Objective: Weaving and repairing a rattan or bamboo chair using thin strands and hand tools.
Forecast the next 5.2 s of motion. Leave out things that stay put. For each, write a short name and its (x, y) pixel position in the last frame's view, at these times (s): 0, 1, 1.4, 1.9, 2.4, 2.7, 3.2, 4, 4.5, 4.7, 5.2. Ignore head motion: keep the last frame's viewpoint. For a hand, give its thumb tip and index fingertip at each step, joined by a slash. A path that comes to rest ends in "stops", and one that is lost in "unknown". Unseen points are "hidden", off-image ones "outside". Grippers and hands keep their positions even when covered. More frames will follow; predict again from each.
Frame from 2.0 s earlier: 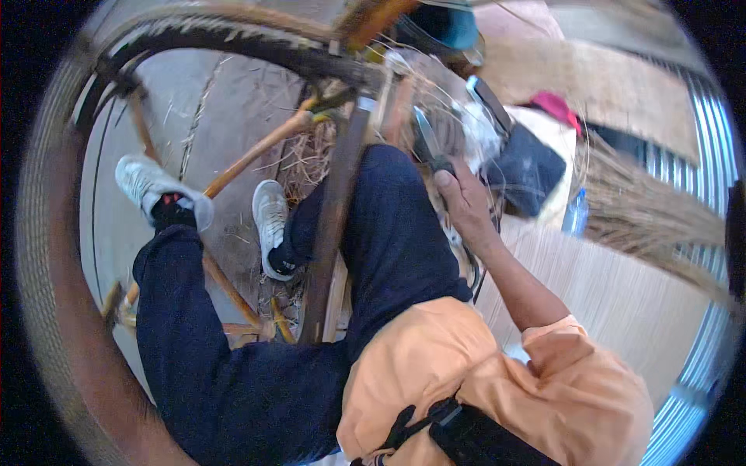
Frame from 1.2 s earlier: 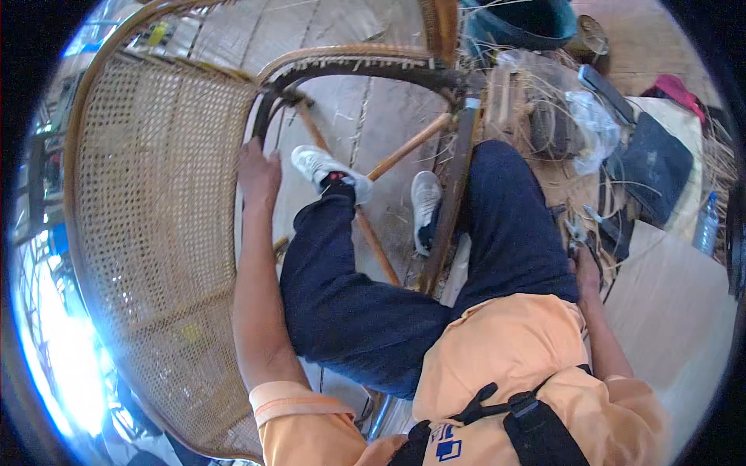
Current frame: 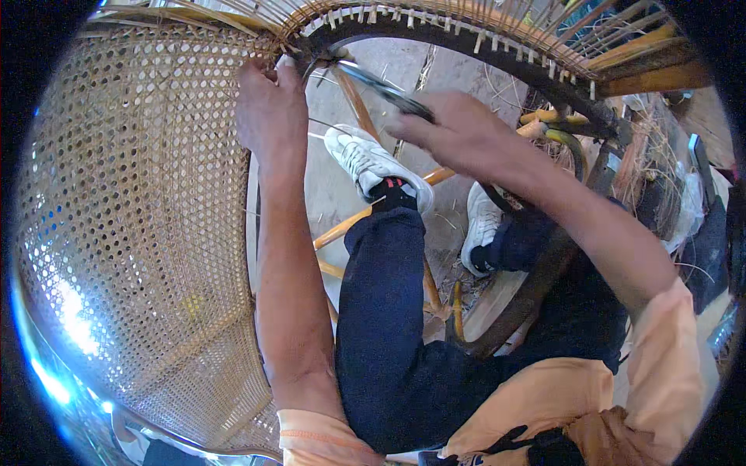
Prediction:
black-handled cutting pliers: (410, 107) (326, 70) (424, 84) (591, 274) (621, 343) stops
bundle of thin rattan strands: (663, 181) (663, 181) (663, 181) (663, 181) (663, 181) (642, 140) (686, 145) (664, 274) (666, 272) (631, 248) (644, 296)
left hand: (283, 66)/(269, 67) (267, 68)/(263, 64) (262, 91)/(264, 93) (603, 366)/(610, 354) (616, 352)/(624, 340) (626, 337)/(632, 325) (658, 276)/(658, 242) (660, 277)/(644, 249) (644, 243)/(621, 215) (632, 226)/(625, 223) (658, 280)/(661, 285)
right hand: (391, 132)/(414, 130) (300, 90)/(325, 80) (401, 112)/(424, 123) (620, 325)/(633, 309) (709, 261)/(707, 247) (639, 103)/(644, 97) (706, 151)/(711, 133) (672, 337)/(668, 332) (684, 299)/(687, 292) (656, 252)/(666, 249) (655, 315)/(653, 291)

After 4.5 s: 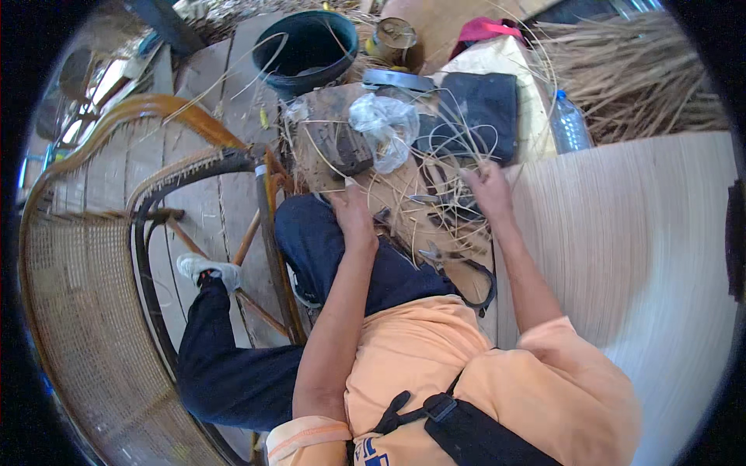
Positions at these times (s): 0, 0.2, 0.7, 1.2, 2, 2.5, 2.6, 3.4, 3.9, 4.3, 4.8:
bundle of thin rattan strands: (441, 175) (397, 193) (417, 211) (583, 187) (713, 216) (691, 92) (599, 86) (516, 232) (401, 229) (371, 216) (237, 154)
left hand: (349, 182)/(339, 185) (337, 183)/(356, 185) (384, 188)/(401, 188) (405, 204)/(408, 189) (401, 156)/(387, 138) (399, 154)/(403, 163) (377, 179)/(379, 186) (364, 222)/(359, 217) (394, 283)/(382, 212) (391, 276)/(364, 198) (256, 214)/(235, 174)
right hand: (466, 169)/(479, 162) (408, 174)/(427, 162) (400, 209)/(396, 199) (592, 148)/(578, 140) (604, 94)/(605, 85) (566, 82)/(566, 73) (550, 113)/(549, 103) (505, 235)/(503, 232) (394, 264)/(381, 215) (351, 190)/(343, 176) (389, 75)/(392, 22)

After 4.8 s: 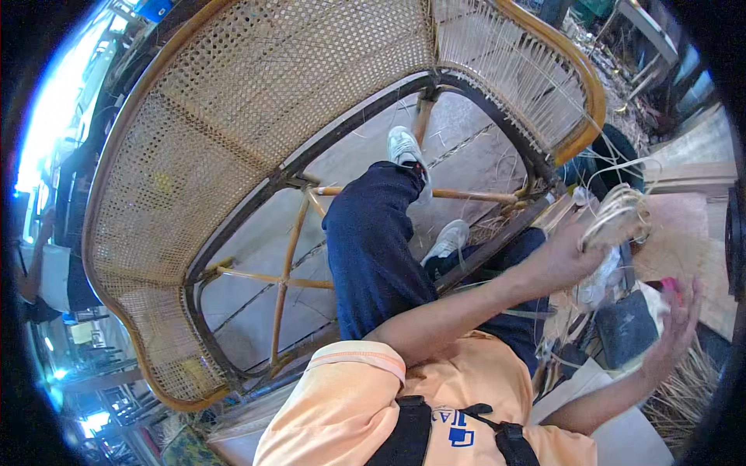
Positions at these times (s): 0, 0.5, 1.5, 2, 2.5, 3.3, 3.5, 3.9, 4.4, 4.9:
bundle of thin rattan strands: (613, 217) (512, 127) (503, 123) (482, 115) (532, 146) (306, 159) (387, 148) (573, 248) (627, 175) (585, 189)
left hand: (604, 259)/(612, 227) (541, 152)/(557, 172) (503, 160)/(497, 149) (504, 171)/(508, 145) (539, 178)/(542, 148) (305, 126)/(314, 139) (455, 171)/(456, 163) (598, 285)/(591, 255) (533, 223)/(529, 198) (528, 237)/(523, 214)
right hand: (673, 298)/(684, 273) (550, 313)/(538, 299) (617, 254)/(608, 245) (646, 206)/(638, 206) (548, 197)/(547, 189) (527, 251)/(531, 239) (482, 278)/(533, 201) (553, 288)/(566, 268) (629, 204)/(630, 201) (581, 197)/(583, 201)

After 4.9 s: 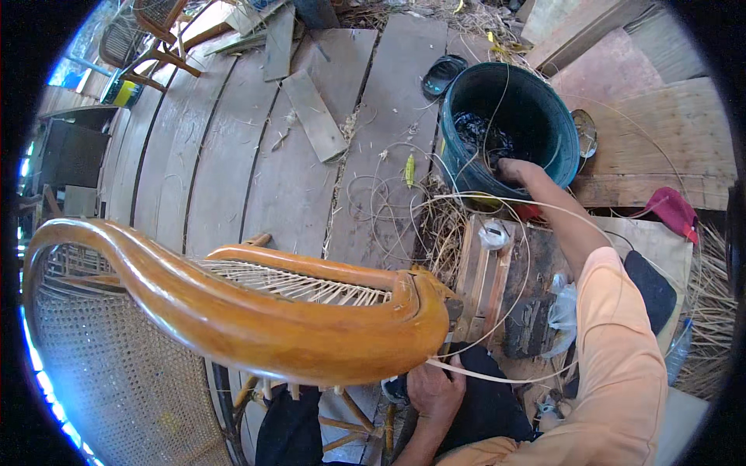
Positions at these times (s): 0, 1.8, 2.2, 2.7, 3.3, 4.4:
bundle of thin rattan strands: (492, 157) (513, 166) stops
dark wooden block: (530, 326) (530, 326) (530, 326) (546, 285) (558, 261) (558, 261)
left hand: (452, 361)/(429, 342) (298, 414)/(289, 396) (350, 437)/(341, 420) (354, 442)/(347, 423) (364, 444)/(355, 427) (371, 444)/(362, 426)
right hand: (494, 178)/(499, 175) (559, 296)/(557, 283) (495, 250)/(500, 241) (539, 260)/(535, 237) (476, 205)/(486, 197) (497, 224)/(496, 213)

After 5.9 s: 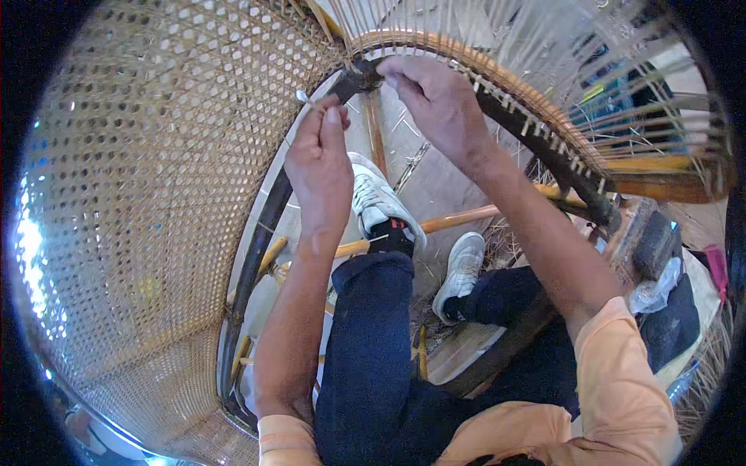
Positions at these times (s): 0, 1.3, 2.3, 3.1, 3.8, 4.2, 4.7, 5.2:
small glue applicator stick: (312, 104) (327, 67) (343, 75) (348, 80) (345, 104) (335, 110) (331, 124) (337, 126)
left hand: (334, 110)/(340, 102) (347, 79)/(353, 72) (357, 95)/(367, 95) (361, 99)/(366, 100) (361, 126)/(367, 124) (353, 133)/(362, 132) (349, 147)/(358, 141) (354, 149)/(364, 144)
right hand: (392, 81)/(385, 73) (369, 62)/(359, 51) (348, 52)/(363, 54) (361, 55)/(371, 56) (364, 50)/(368, 46) (365, 50)/(372, 44) (363, 47)/(357, 37) (353, 52)/(348, 42)

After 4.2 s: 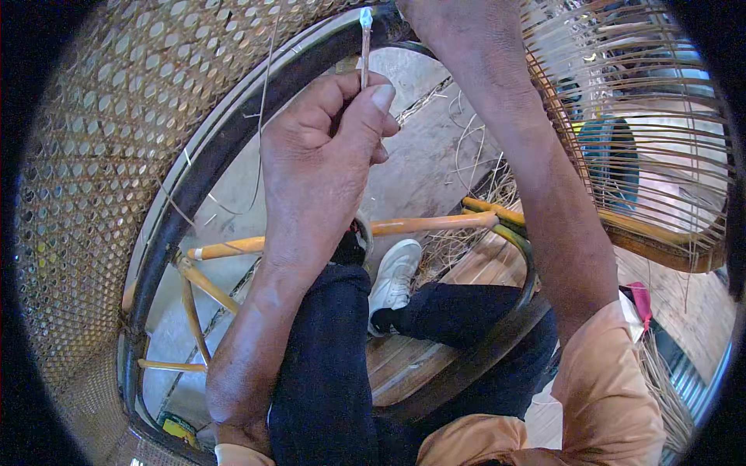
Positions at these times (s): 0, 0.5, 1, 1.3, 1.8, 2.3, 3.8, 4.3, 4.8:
small glue applicator stick: (365, 49) (350, 66) (354, 73) (347, 73) (344, 72) (343, 71) (358, 88) (366, 93) (360, 105)
left hand: (384, 90)/(384, 94) (369, 108)/(376, 105) (372, 114)/(378, 111) (364, 113)/(371, 110) (360, 110)/(370, 108) (360, 108)/(370, 106) (368, 122)/(380, 118) (378, 128)/(386, 124) (370, 135)/(385, 132)
right hand: outside outside outside outside outside outside outside outside (437, 59)/(422, 52)

